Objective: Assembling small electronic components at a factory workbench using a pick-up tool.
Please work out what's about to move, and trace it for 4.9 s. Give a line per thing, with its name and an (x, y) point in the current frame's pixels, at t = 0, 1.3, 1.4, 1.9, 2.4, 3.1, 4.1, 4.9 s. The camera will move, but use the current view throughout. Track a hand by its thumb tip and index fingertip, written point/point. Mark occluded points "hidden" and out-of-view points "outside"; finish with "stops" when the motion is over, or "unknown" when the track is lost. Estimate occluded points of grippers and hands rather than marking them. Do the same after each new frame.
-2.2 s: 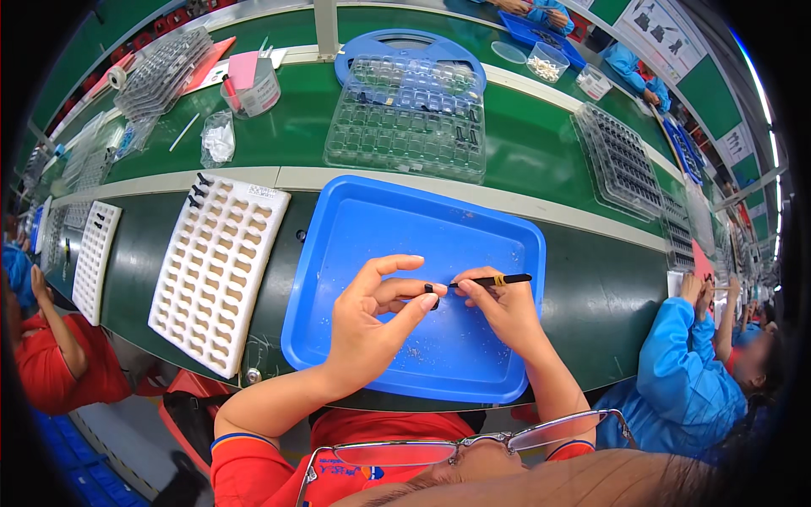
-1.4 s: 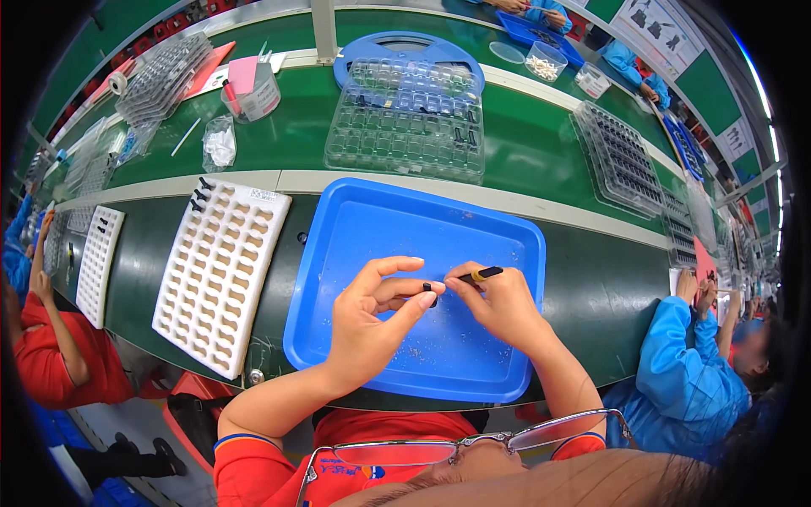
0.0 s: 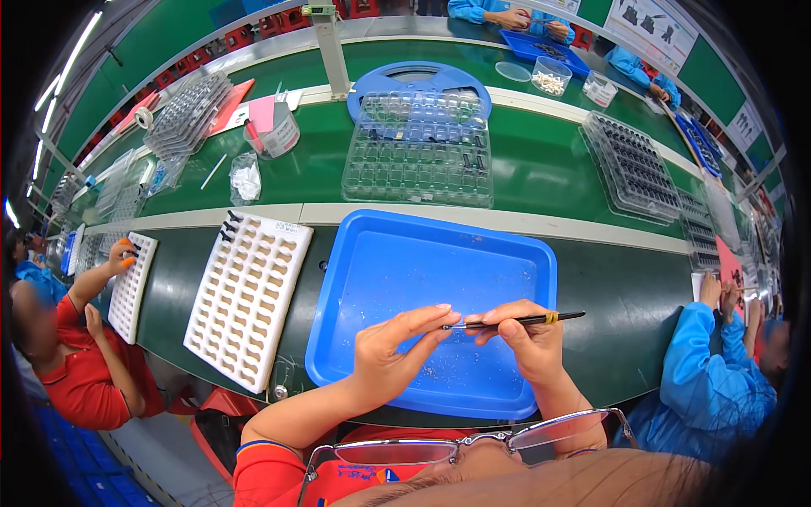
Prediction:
black tweezers with yellow band: (522, 321) (526, 302) (526, 299) (525, 301) (527, 303) (529, 293) (518, 293) (507, 299)
small black plastic component: (446, 327) (247, 242) (220, 239) (225, 241) stops
small black plastic component: (323, 266) (323, 266) (323, 266) (323, 266) (323, 266) hidden hidden (421, 321)
left hand: (444, 334)/(446, 305) (251, 257)/(239, 237) (224, 246)/(212, 229) (225, 247)/(210, 228) (291, 392)/(289, 391) (326, 255)/(326, 244) (310, 264)/(307, 241) (416, 325)/(422, 305)
right hand: (500, 327)/(484, 317) (514, 298)/(499, 295) (514, 297)/(499, 294) (515, 296)/(500, 295) (512, 302)/(497, 298) (513, 288)/(499, 288) (489, 294)/(480, 288) (479, 306)/(474, 300)

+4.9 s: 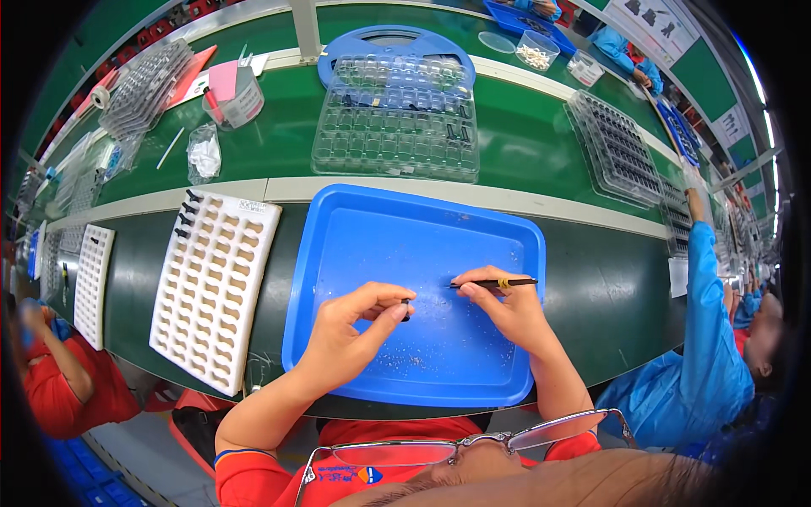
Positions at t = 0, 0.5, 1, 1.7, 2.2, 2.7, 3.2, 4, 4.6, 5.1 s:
black tweezers with yellow band: (495, 283) (491, 283) (466, 267) (493, 307) (489, 307) (493, 310) (501, 297) (487, 277) stops
small black plastic component: (405, 309) (408, 312) (399, 315) (411, 318) (411, 319) (423, 324) (407, 320) (395, 316) stops
left hand: (401, 315)/(408, 293) (406, 321)/(409, 309) (404, 323)/(406, 312) (410, 324)/(411, 294) (413, 326)/(410, 298) (410, 335)/(416, 326) (406, 324)/(406, 305) (402, 323)/(394, 292) stops
right hand: (465, 289)/(459, 283) (463, 289)/(457, 283) (447, 280)/(449, 277) (469, 313)/(454, 309) (460, 318)/(445, 308) (466, 320)/(449, 311) (484, 302)/(464, 293) (458, 283)/(452, 279) stops

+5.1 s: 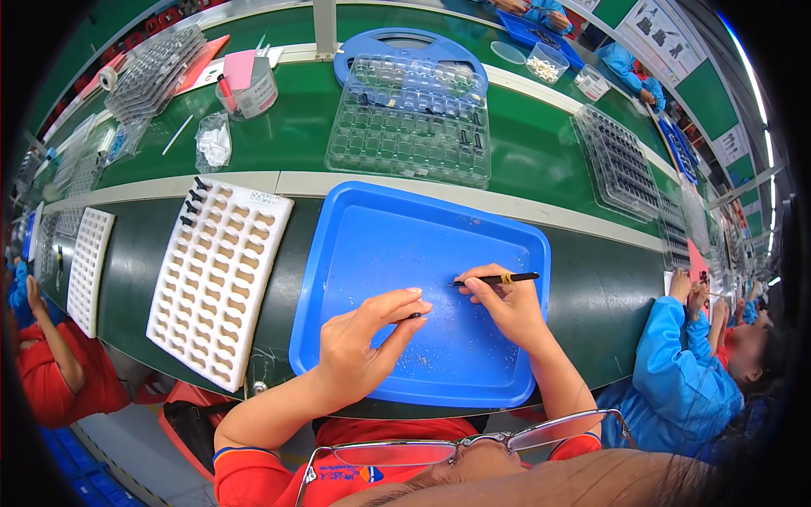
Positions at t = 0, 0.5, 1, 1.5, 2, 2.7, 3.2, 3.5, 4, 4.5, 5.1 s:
black tweezers with yellow band: (497, 279) (495, 278) (487, 279) (492, 280) (492, 278) (521, 311) (503, 308) (503, 311) (506, 324) stops
right hand: (469, 283)/(463, 280) (467, 284)/(461, 279) (460, 286)/(457, 279) (464, 285)/(461, 278) (465, 284)/(460, 277) (490, 316)/(474, 310) (475, 316)/(460, 307) (476, 319)/(460, 311) (478, 333)/(460, 324) (476, 335)/(458, 327) (483, 334)/(462, 326)

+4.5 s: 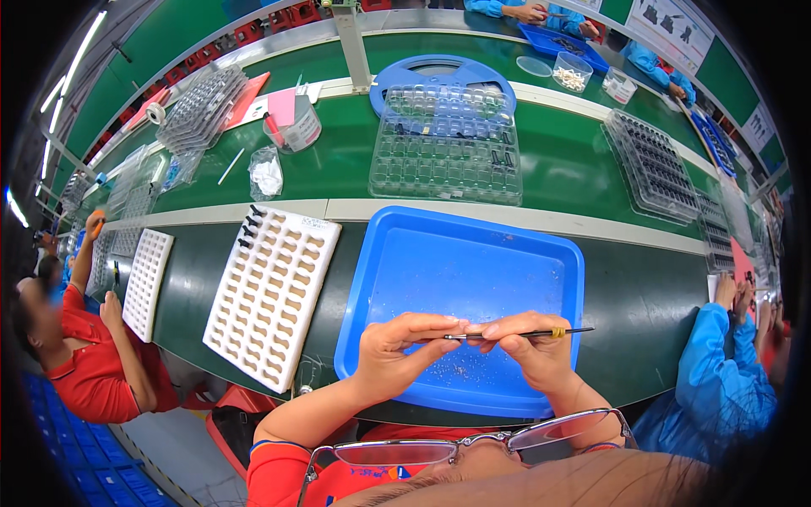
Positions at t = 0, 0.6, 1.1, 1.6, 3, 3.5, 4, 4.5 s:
black tweezers with yellow band: (530, 333) (530, 332) (529, 335) (531, 330) (530, 332) (530, 332) (550, 304) (543, 296)
small black plastic component: (450, 337) (449, 337) (448, 337) (449, 336) (452, 334) (454, 334) (408, 290) (235, 245)
right hand: (501, 342)/(485, 334) (507, 340)/(490, 333) (502, 345)/(486, 336) (504, 338)/(490, 331) (500, 339)/(488, 333) (500, 339)/(488, 333) (534, 300)/(519, 296) (531, 292)/(515, 288)

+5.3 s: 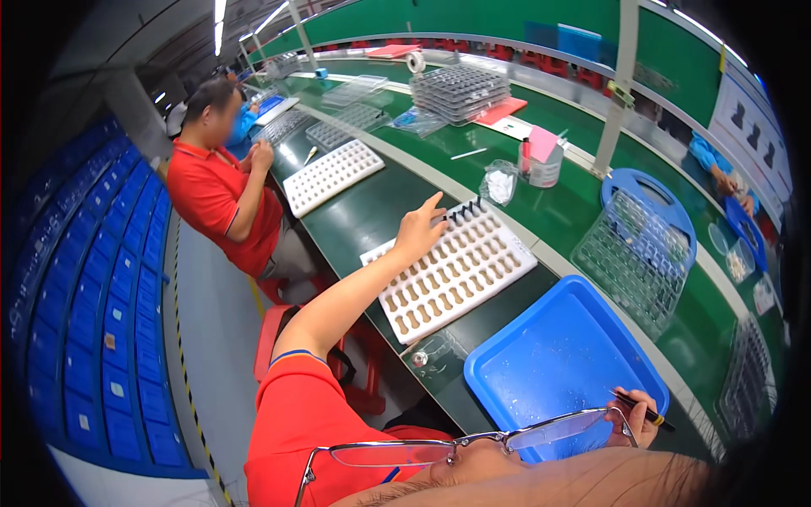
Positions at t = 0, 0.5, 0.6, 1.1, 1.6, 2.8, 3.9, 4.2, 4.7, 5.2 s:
small black plastic component: hidden hidden hidden hidden hidden hidden hidden (618, 351) (575, 393) (575, 396)
left hand: (445, 224)/(438, 193) (542, 311)/(548, 283) (576, 347)/(586, 320) (583, 392)/(598, 371) (618, 276)/(615, 273) (616, 223)/(617, 223) (661, 282)/(658, 277) (618, 352)/(616, 348) (572, 394)/(577, 388) (570, 401)/(578, 396)
right hand: (644, 403)/(633, 393) (653, 396)/(641, 391) (654, 399)/(642, 394) (642, 404)/(630, 398) (649, 400)/(638, 391) (646, 398)/(635, 395) (667, 384)/(658, 381) (644, 391)/(642, 376) (614, 406)/(611, 402) (616, 400)/(613, 396)

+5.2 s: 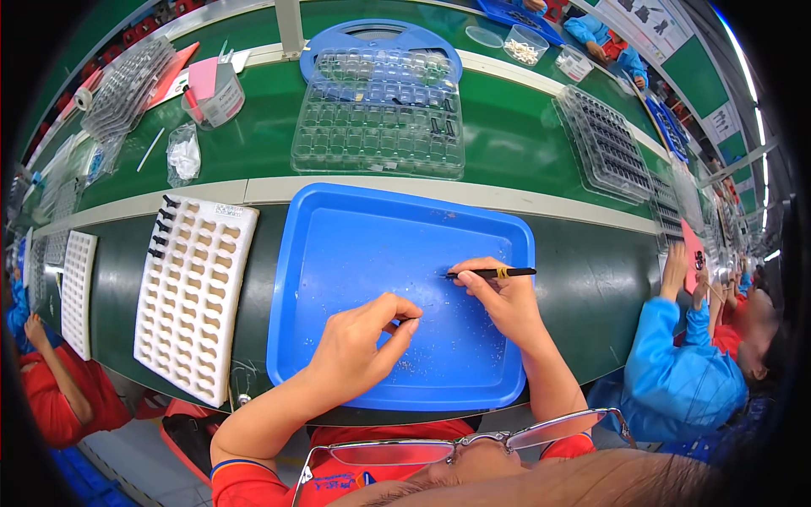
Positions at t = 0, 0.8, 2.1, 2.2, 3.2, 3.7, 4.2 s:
black tweezers with yellow band: (492, 273) (497, 270) (484, 255) (481, 257) (498, 310) (518, 293) (505, 256)
left hand: (408, 327)/(411, 316) (411, 326)/(414, 317) (413, 324)/(416, 312) (413, 322)/(415, 306) (415, 323)/(414, 295) (413, 325)/(414, 317) (408, 321)/(407, 283)
right hand: (464, 276)/(457, 271) (469, 270)/(463, 268) (460, 260)/(459, 257) (459, 261)/(458, 257) (470, 314)/(456, 307) (498, 292)/(478, 283) (481, 260)/(473, 258)

